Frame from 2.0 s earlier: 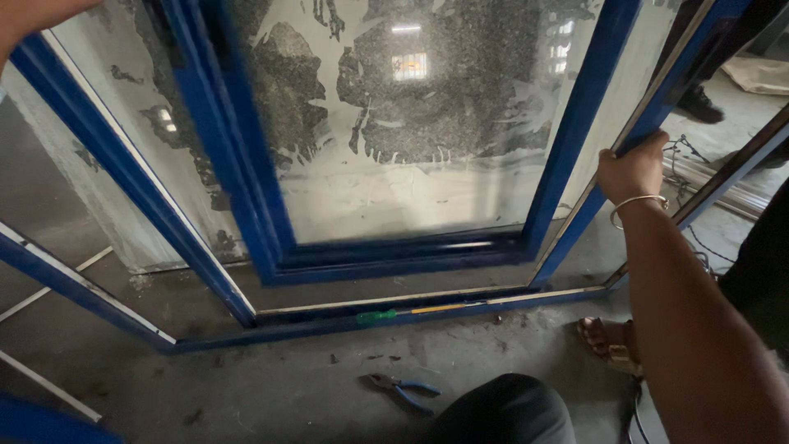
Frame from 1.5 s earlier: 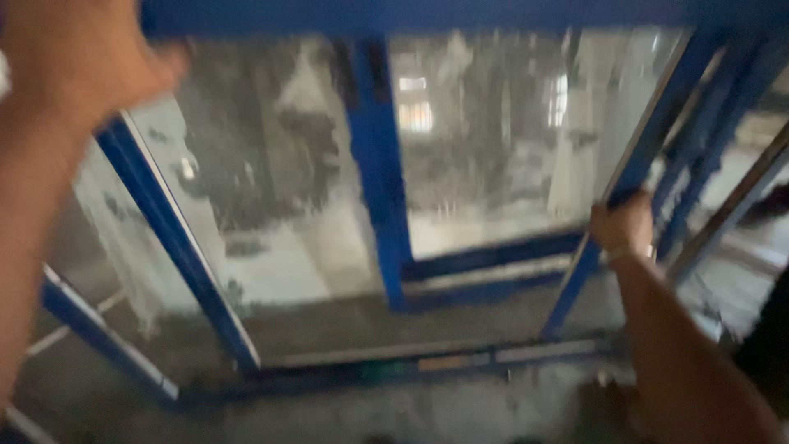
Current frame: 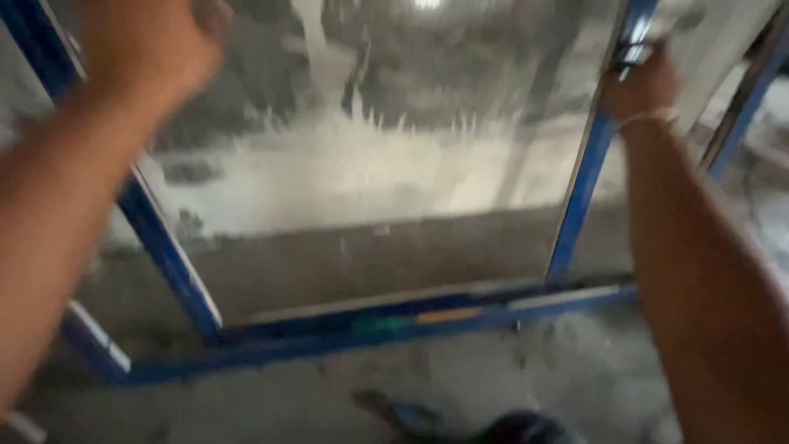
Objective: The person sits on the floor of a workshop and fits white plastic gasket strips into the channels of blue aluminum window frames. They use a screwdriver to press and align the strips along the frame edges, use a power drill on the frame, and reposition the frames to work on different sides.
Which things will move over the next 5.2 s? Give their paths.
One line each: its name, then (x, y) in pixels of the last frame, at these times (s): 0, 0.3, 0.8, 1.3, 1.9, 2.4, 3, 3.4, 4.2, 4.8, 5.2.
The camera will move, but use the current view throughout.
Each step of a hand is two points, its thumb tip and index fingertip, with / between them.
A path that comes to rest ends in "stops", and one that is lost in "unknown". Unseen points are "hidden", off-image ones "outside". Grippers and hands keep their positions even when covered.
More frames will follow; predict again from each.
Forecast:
green-handled screwdriver with yellow shaft: (429, 318) (429, 318) (427, 316) (436, 304) (430, 308) (462, 264) (396, 322) stops
long white gasket strip: (565, 297) (565, 297) (565, 297) (565, 297) (565, 297) (568, 289) (564, 295) (571, 292) (583, 299) (577, 296) (573, 298)
left hand: (254, 71)/(227, 22) (352, 321)/(339, 287) (369, 332)/(359, 317) (389, 312)/(372, 304) (387, 315)/(377, 300) (410, 268)/(397, 255) (347, 339)/(334, 319) stops
right hand: (601, 62)/(643, 35) (584, 211)/(581, 207) (554, 302)/(552, 303) (544, 301)/(542, 301) (544, 303)/(540, 304) (560, 287)/(547, 288) (542, 290)/(537, 291) (547, 291)/(543, 290) (592, 286)/(594, 301) (580, 282)/(579, 290) (555, 298)/(563, 299)

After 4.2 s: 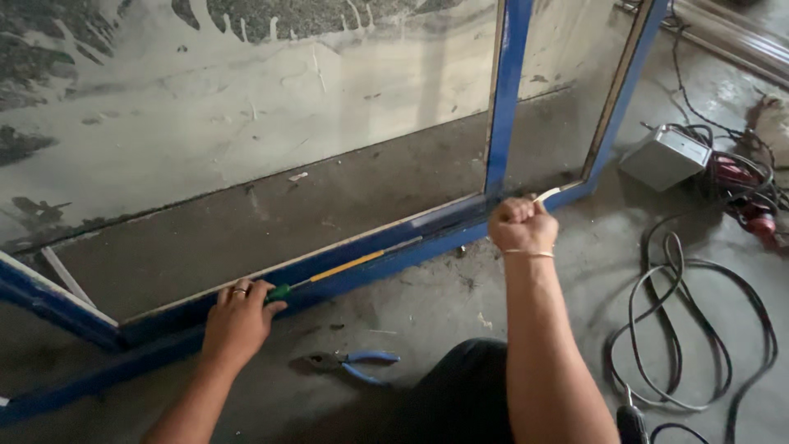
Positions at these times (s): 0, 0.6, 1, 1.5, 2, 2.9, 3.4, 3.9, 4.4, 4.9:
green-handled screwdriver with yellow shaft: (330, 273) (332, 272) (333, 273) (327, 277) (393, 225) (487, 218) (505, 195) (497, 219) (550, 234) (521, 172)
long white gasket strip: (524, 207) (518, 205) (516, 208) (454, 196) (478, 291) stops
left hand: (282, 303)/(264, 288) (285, 303)/(268, 288) (287, 304)/(269, 289) (287, 304)/(270, 289) (346, 254)/(331, 245) (445, 240)/(429, 236) (462, 208)/(449, 199) (460, 243)/(443, 240) (544, 270)/(530, 290) (494, 173)/(504, 173)
right hand: (534, 192)/(536, 207) (522, 190)/(521, 199) (501, 212)/(509, 211) (464, 175)/(453, 181) (525, 201)/(523, 200) (578, 202)/(600, 178) (577, 203)/(599, 178) (575, 202)/(599, 177) (576, 203)/(601, 179) (575, 190)/(586, 175)

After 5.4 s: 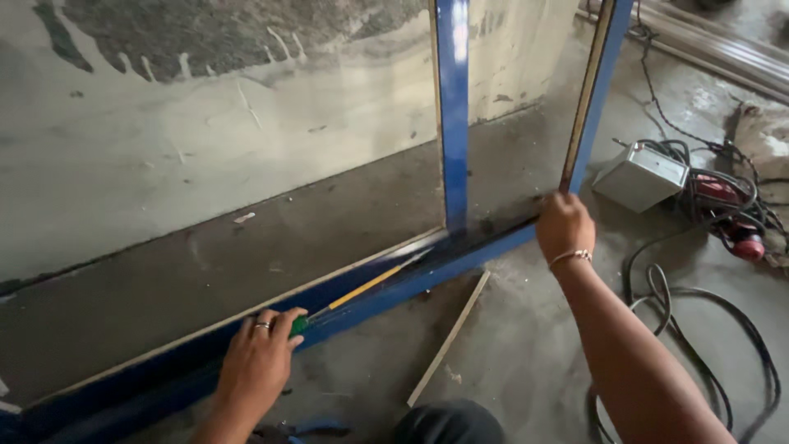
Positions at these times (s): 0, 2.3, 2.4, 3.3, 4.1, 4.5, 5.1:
green-handled screwdriver with yellow shaft: (348, 297) (362, 322) (377, 314) hidden (297, 151) (186, 410) (185, 435)
blue window frame with white strips: (327, 327) hidden hidden (182, 359) (175, 395) (202, 381) (202, 381)
right hand: (549, 203)/(551, 204) (339, 297)/(337, 323) (357, 283)/(350, 302) outside (383, 122)/(379, 117) (233, 406)/(224, 393) outside

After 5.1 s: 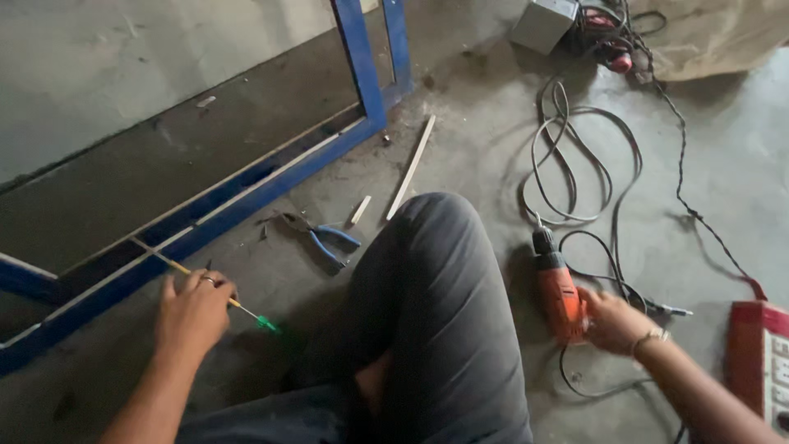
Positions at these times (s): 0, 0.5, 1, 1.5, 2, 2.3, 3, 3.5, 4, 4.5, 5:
green-handled screwdriver with yellow shaft: (210, 286) (205, 291) (213, 295) (207, 304) (216, 366) stops
orange corded power drill: (561, 296) (510, 196) (314, 206) (346, 171) (319, 184) (293, 222) (302, 222) (300, 225) (291, 228) (298, 225) (304, 202)
left hand: (222, 308)/(233, 291) (215, 295)/(217, 272) (253, 306)/(254, 295) (260, 315)/(259, 318) (213, 228)/(225, 205) (159, 234)/(189, 211) (166, 226)/(197, 219) (162, 225)/(193, 218) (167, 225)/(197, 219) (170, 229)/(197, 225) (221, 229)/(227, 220)
right hand: (580, 325)/(573, 289) (529, 214)/(532, 186) (331, 215)/(325, 179) (344, 221)/(329, 182) (323, 215)/(316, 211) (316, 248)/(300, 208) (326, 250)/(315, 217) (326, 249)/(319, 221) (313, 255)/(298, 217) (316, 255)/(304, 227) (319, 228)/(308, 194)

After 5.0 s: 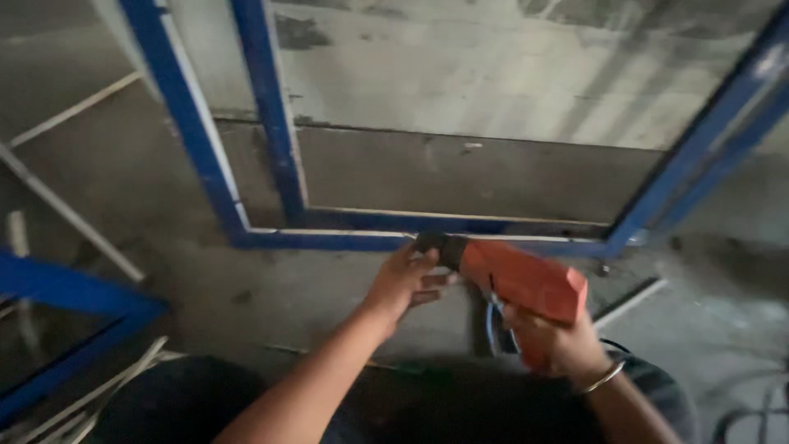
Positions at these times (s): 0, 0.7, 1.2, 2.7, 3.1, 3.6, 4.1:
orange corded power drill: (515, 281) (682, 214) (653, 197) (678, 196) (721, 227) (706, 245) (671, 234)
left hand: (437, 255)/(435, 246) (419, 245)/(415, 229) (418, 244)/(414, 228) (568, 247)/(556, 236) (564, 238)/(555, 233) (566, 233)/(549, 229) (447, 261)/(437, 235)
right hand: (514, 313)/(520, 276) (673, 235)/(681, 236) (642, 217)/(656, 228) (662, 214)/(671, 228) (705, 238)/(690, 235) (693, 256)/(655, 255) (650, 258)/(639, 245)

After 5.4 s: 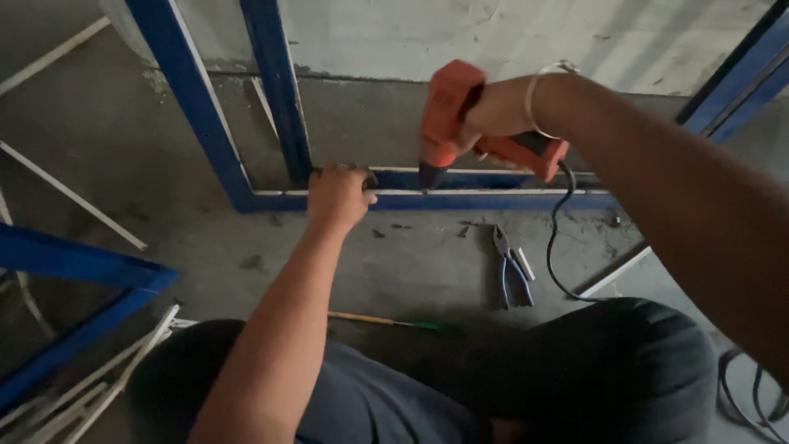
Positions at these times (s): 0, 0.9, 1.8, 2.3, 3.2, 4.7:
orange corded power drill: (456, 121) (443, 113) (522, 134) (430, 170) (304, 124) (256, 104)
left hand: (374, 197)/(368, 180) (426, 203)/(415, 184) (410, 184)/(400, 173) (284, 227)/(281, 222) (273, 206)/(255, 194) (295, 207)/(285, 189)
right hand: (459, 152)/(480, 156) (448, 148)/(464, 149) (516, 166)/(526, 174) (419, 198)/(425, 203) (309, 165)/(317, 155) (278, 138)/(299, 136)

